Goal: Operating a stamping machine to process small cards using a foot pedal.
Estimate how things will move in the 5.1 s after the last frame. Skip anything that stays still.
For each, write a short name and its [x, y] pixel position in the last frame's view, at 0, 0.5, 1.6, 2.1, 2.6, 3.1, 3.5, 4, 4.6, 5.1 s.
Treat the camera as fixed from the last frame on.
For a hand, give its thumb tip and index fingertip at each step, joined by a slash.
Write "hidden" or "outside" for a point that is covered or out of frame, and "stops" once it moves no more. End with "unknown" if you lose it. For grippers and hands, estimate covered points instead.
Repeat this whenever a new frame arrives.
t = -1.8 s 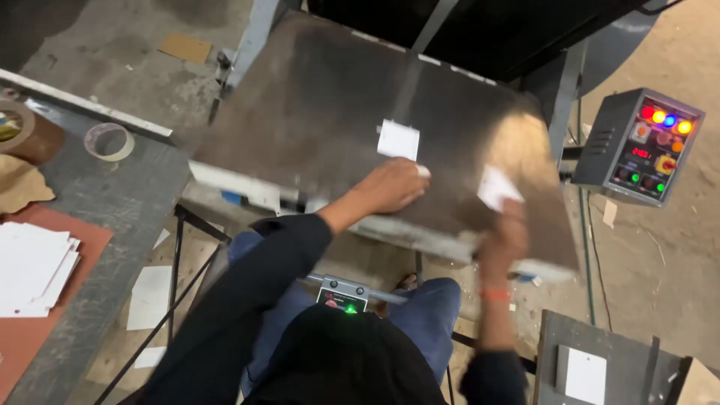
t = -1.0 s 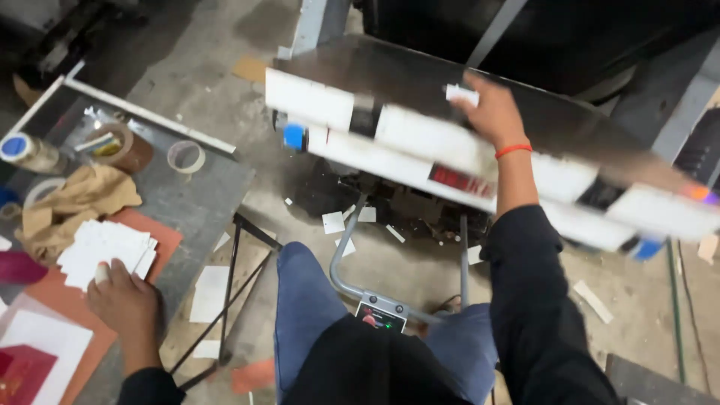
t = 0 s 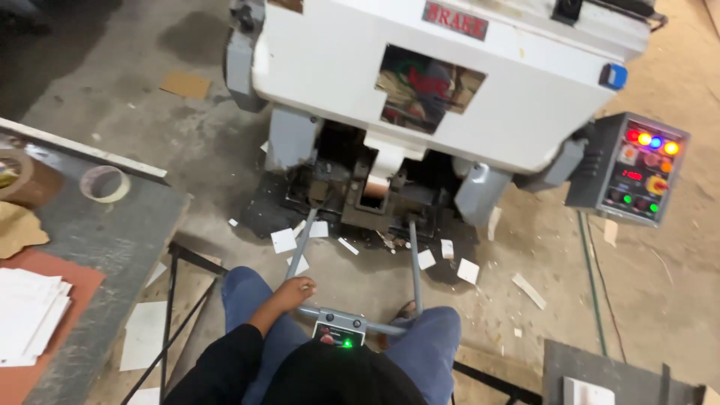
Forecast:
small white card: [381, 96] [380, 94] [17, 306] hidden hidden hidden hidden hidden hidden hidden
small white card: [593, 394] hidden [387, 90] [389, 101] [391, 111] [393, 119] [357, 201] [10, 287] hidden hidden
small white card: hidden [577, 386] [577, 386] [577, 386] [577, 386] [436, 250] [384, 199] [391, 143] hidden hidden
small white card: hidden hidden hidden hidden hidden [589, 382] [589, 382] [589, 382] [589, 382] outside
left hand: [316, 289]/[316, 285] [349, 261]/[346, 259] [45, 329]/[35, 319] [307, 296]/[311, 283] [305, 288]/[305, 284] [374, 272]/[379, 269] [373, 260]/[369, 223] [48, 289]/[36, 281] [297, 288]/[296, 277] [319, 288]/[319, 285]

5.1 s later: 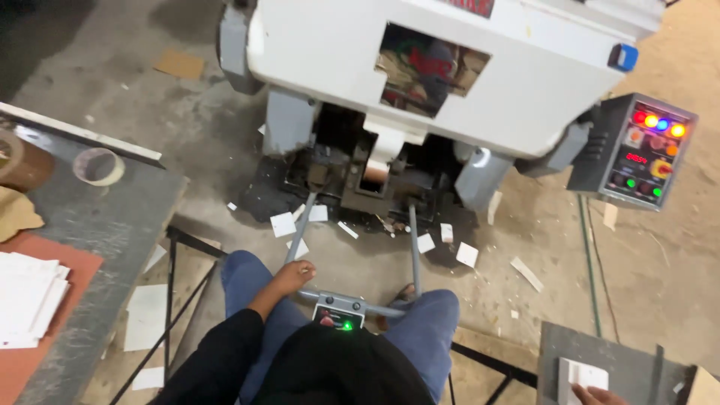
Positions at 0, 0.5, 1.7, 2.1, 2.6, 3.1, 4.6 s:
small white card: hidden [386, 88] [5, 312] hidden hidden hidden hidden
small white card: [588, 382] [619, 314] hidden hidden hidden [379, 96] hidden
left hand: [315, 275]/[314, 272] [363, 249]/[365, 246] [57, 313]/[43, 304] [308, 287]/[306, 280] [315, 275]/[314, 271] [345, 273]/[353, 266] [290, 300]/[289, 292]
right hand: [573, 398]/[571, 376] [600, 325]/[605, 289] [377, 140]/[376, 131] [488, 306]/[492, 302] [572, 374]/[581, 380] unknown

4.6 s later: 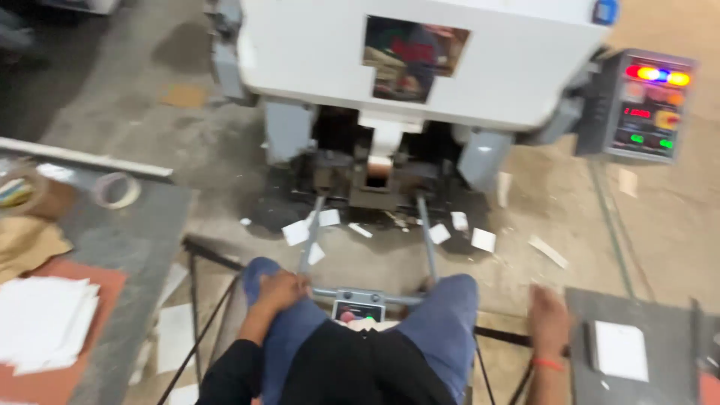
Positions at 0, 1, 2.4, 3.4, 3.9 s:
small white card: [621, 351] hidden hidden hidden [370, 167]
small white card: hidden [606, 326] [606, 326] [605, 348] [396, 176]
left hand: [306, 291]/[306, 285] [355, 269]/[359, 265] [231, 266]/[228, 253] [338, 284]/[339, 280] [382, 220]/[374, 190]
right hand: [536, 291]/[537, 293] [615, 283]/[612, 272] [392, 279]/[394, 273] [607, 337]/[616, 332] [409, 201]/[406, 182]

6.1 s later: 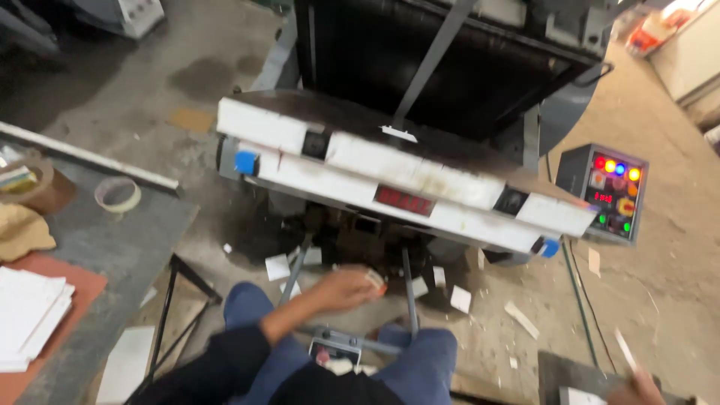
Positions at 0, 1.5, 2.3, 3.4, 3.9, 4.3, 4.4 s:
small white card: [626, 351] hidden hidden [44, 266] hidden hidden hidden
small white card: [585, 398] hidden [591, 402] [402, 167] hidden hidden hidden
small white card: hidden hidden hidden hidden [613, 392] [603, 401] [603, 403]
left hand: [375, 293]/[377, 290] [285, 306]/[289, 292] [328, 302]/[331, 298] [68, 291]/[70, 277] [211, 290]/[211, 282] [332, 330]/[334, 324] [326, 327]/[323, 322]
right hand: [600, 360]/[601, 345] [446, 341]/[446, 339] outside [391, 177]/[400, 172] [462, 285]/[458, 274] [581, 404]/outside outside

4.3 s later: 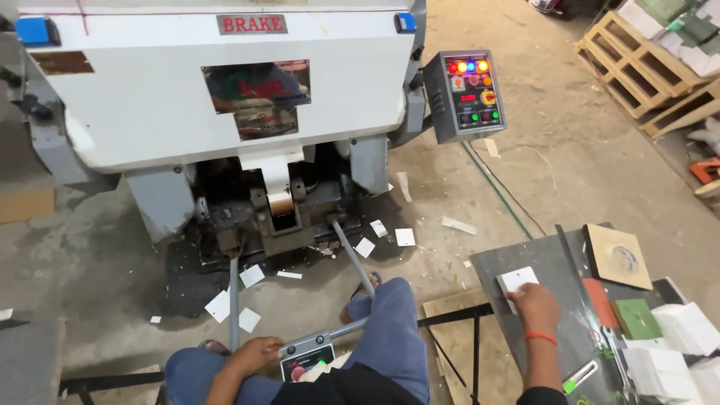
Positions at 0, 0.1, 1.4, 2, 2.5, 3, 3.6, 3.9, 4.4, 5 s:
small white card: hidden hidden [203, 304] outside hidden hidden hidden hidden hidden hidden
small white card: [521, 287] [521, 289] [243, 207] hidden hidden hidden [225, 202] [204, 307] outside hidden
small white card: hidden hidden [494, 283] [494, 283] [507, 279] [523, 283] [311, 193] [239, 213] [223, 119] hidden
left hand: [282, 355]/[283, 345] [276, 354]/[272, 349] [202, 341]/[206, 316] outside [259, 350]/[261, 340] [261, 320]/[263, 313] [277, 226]/[258, 204] [227, 335]/[228, 305] outside [265, 343]/[262, 327]
right hand: [510, 293]/[525, 296] [511, 294]/[524, 294] [272, 220]/[257, 209] [277, 174]/[276, 163] [498, 282]/[509, 280] [516, 283]/[517, 290] [347, 208]/[339, 194] [270, 227]/[256, 214] [235, 118]/[242, 106] [483, 258]/[492, 256]

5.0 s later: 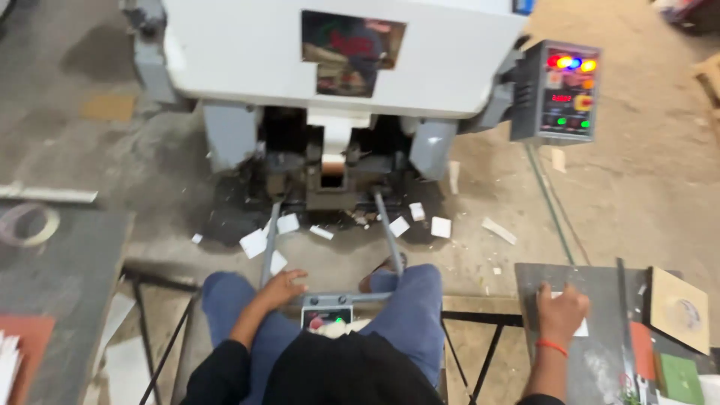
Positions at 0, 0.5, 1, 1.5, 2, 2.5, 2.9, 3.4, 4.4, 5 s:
small white card: hidden hidden [337, 91] [277, 231] outside hidden hidden hidden hidden hidden
small white card: [569, 314] [573, 309] [552, 215] [334, 160] [343, 37] hidden hidden hidden outside hidden
small white card: hidden hidden [571, 307] [571, 307] [571, 307] [571, 307] [566, 315] [597, 301] [336, 97] hidden
left hand: [304, 291]/[304, 276] [307, 278]/[306, 272] [346, 209]/[353, 204] [275, 260]/[282, 241] [13, 351]/[5, 345] [309, 291]/[315, 281] [303, 281]/[303, 274] [320, 251]/[325, 246] outside [301, 295]/[307, 283]
right hand: [540, 283]/[551, 285] [560, 311]/[562, 315] [558, 248]/[557, 231] [347, 183]/[337, 167] [333, 81]/[339, 63] [513, 258]/[514, 254] [553, 323]/[569, 325] [596, 322]/[596, 313] [336, 112]/[343, 103] [483, 264]/[484, 261]

